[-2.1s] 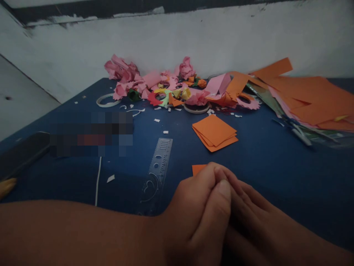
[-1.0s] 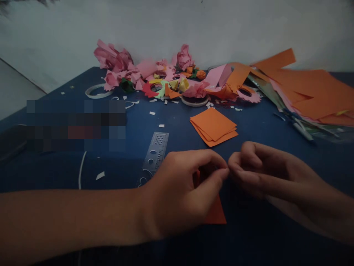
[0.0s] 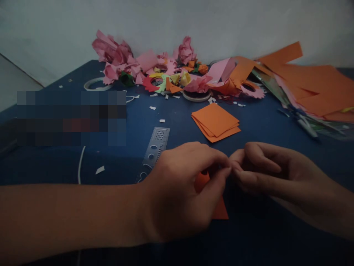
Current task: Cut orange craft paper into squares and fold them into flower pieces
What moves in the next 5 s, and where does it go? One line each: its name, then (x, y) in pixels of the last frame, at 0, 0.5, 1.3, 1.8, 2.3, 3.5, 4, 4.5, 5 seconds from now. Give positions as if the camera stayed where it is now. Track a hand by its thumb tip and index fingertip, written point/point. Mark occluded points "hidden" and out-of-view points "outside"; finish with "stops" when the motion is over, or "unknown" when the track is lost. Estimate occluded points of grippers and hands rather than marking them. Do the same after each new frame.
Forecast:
orange paper square: (210, 192) (212, 193) (200, 193) (200, 190) (203, 186) (208, 190) (209, 191) stops
left hand: (227, 171)/(232, 174) (227, 173)/(230, 177) (226, 180)/(227, 180) (213, 164)/(212, 170) (211, 181)/(202, 176) (215, 189)/(217, 178) (216, 187)/(219, 186) (218, 181)/(220, 159) (206, 173)/(219, 157)
right hand: (236, 182)/(272, 177) (235, 188)/(270, 187) (235, 193)/(273, 192) (237, 181)/(272, 186) (237, 181)/(264, 181) (232, 238)/(233, 233) (235, 257)/(214, 236) (233, 248)/(222, 222) (232, 237)/(220, 211)

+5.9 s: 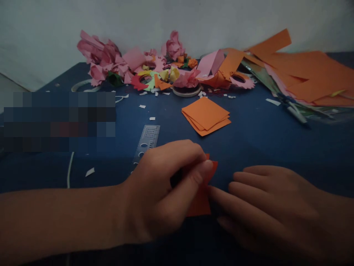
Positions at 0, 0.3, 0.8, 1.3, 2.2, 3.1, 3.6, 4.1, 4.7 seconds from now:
orange paper square: (200, 186) (200, 179) (189, 206) (197, 190) (210, 190) (214, 172) (222, 150) (218, 159) (205, 178)
left hand: (208, 165)/(204, 182) (208, 146)/(213, 161) (228, 181)/(220, 176) (199, 183)/(195, 158) (218, 164)/(216, 139) (220, 181)/(235, 147) (212, 157)/(213, 157) (209, 159)/(212, 179) (193, 171)/(200, 161)
right hand: (223, 219)/(216, 205) (221, 224)/(215, 205) (226, 207)/(212, 202) (228, 182)/(212, 176) (241, 172)/(227, 168) (223, 168)/(226, 150) (227, 160)/(223, 168) (225, 159)/(225, 146) (217, 178)/(206, 170)

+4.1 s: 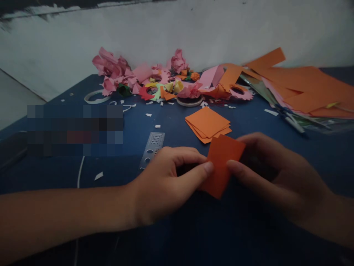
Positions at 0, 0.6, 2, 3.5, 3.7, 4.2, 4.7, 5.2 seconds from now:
orange paper square: (221, 166) (209, 184) (209, 183) (212, 184) (213, 183) (212, 182) (211, 183) (228, 197)
left hand: (213, 165)/(215, 184) (197, 176)/(204, 167) (202, 190)/(196, 196) (200, 187)/(193, 202) (202, 190)/(196, 200) (201, 191)/(194, 201) (198, 184)/(197, 184) (213, 198)/(217, 189)
right hand: (228, 165)/(227, 153) (220, 183)/(210, 175) (221, 186)/(205, 176) (230, 179)/(237, 188) (232, 210)/(227, 214) (237, 192)/(253, 212) (235, 168)/(256, 190) (231, 187)/(244, 194)

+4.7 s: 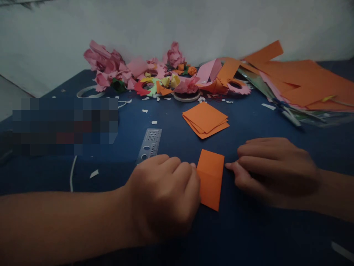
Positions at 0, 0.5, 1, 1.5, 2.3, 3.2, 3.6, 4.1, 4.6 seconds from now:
orange paper square: (209, 178) (226, 191) (231, 181) (218, 175) (212, 180) stops
left hand: (196, 180)/(194, 179) (210, 192)/(214, 184) (229, 216)/(230, 184) (205, 179)/(212, 180) (197, 175)/(207, 173) (209, 175)/(206, 176) (206, 175)/(204, 181) (195, 173)/(185, 188) (193, 161)/(181, 171)
right hand: (232, 163)/(254, 184) (229, 182)/(241, 188) (232, 163)/(247, 187) (227, 155)/(233, 169) (234, 173)/(219, 169) (224, 175)/(225, 178) (227, 175)/(217, 170) (230, 181)/(238, 187) (221, 175)/(227, 175)

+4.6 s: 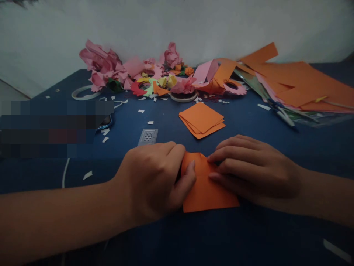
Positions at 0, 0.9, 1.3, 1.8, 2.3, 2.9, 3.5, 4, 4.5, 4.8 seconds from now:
left hand: (188, 162)/(176, 172) (200, 188)/(207, 175) (201, 184)/(202, 173) (196, 175)/(197, 175) (195, 177)/(200, 174) (201, 179)/(200, 175) (202, 183)/(200, 175) (207, 187)/(205, 175) (209, 187)/(202, 177) (210, 186)/(202, 179)
right hand: (216, 176)/(222, 176) (221, 177)/(217, 178) (216, 174)/(214, 173) (217, 172)/(210, 169) (214, 175)/(209, 164) (240, 180)/(211, 176) (236, 186)/(212, 178) (219, 204)/(211, 182) (222, 186)/(211, 178) (222, 181)/(210, 175)

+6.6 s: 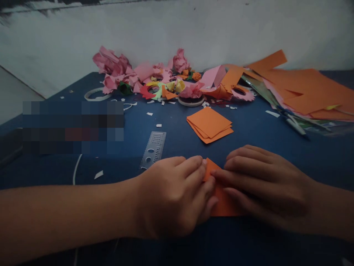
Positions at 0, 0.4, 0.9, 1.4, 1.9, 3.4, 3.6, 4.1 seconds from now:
orange paper square: (216, 188) (215, 188) (214, 188) (214, 189) (214, 181) stops
left hand: (221, 195)/(213, 183) (214, 196)/(210, 186) (201, 171)/(211, 168) (197, 186)/(188, 194) (206, 201)/(201, 207) (241, 257)/(211, 202) (229, 231)/(210, 204) (226, 222)/(209, 204)
right hand: (230, 189)/(230, 191) (225, 193)/(214, 179) (225, 211)/(212, 175) (227, 227)/(213, 177) (235, 196)/(223, 189) (229, 183)/(227, 188) stops

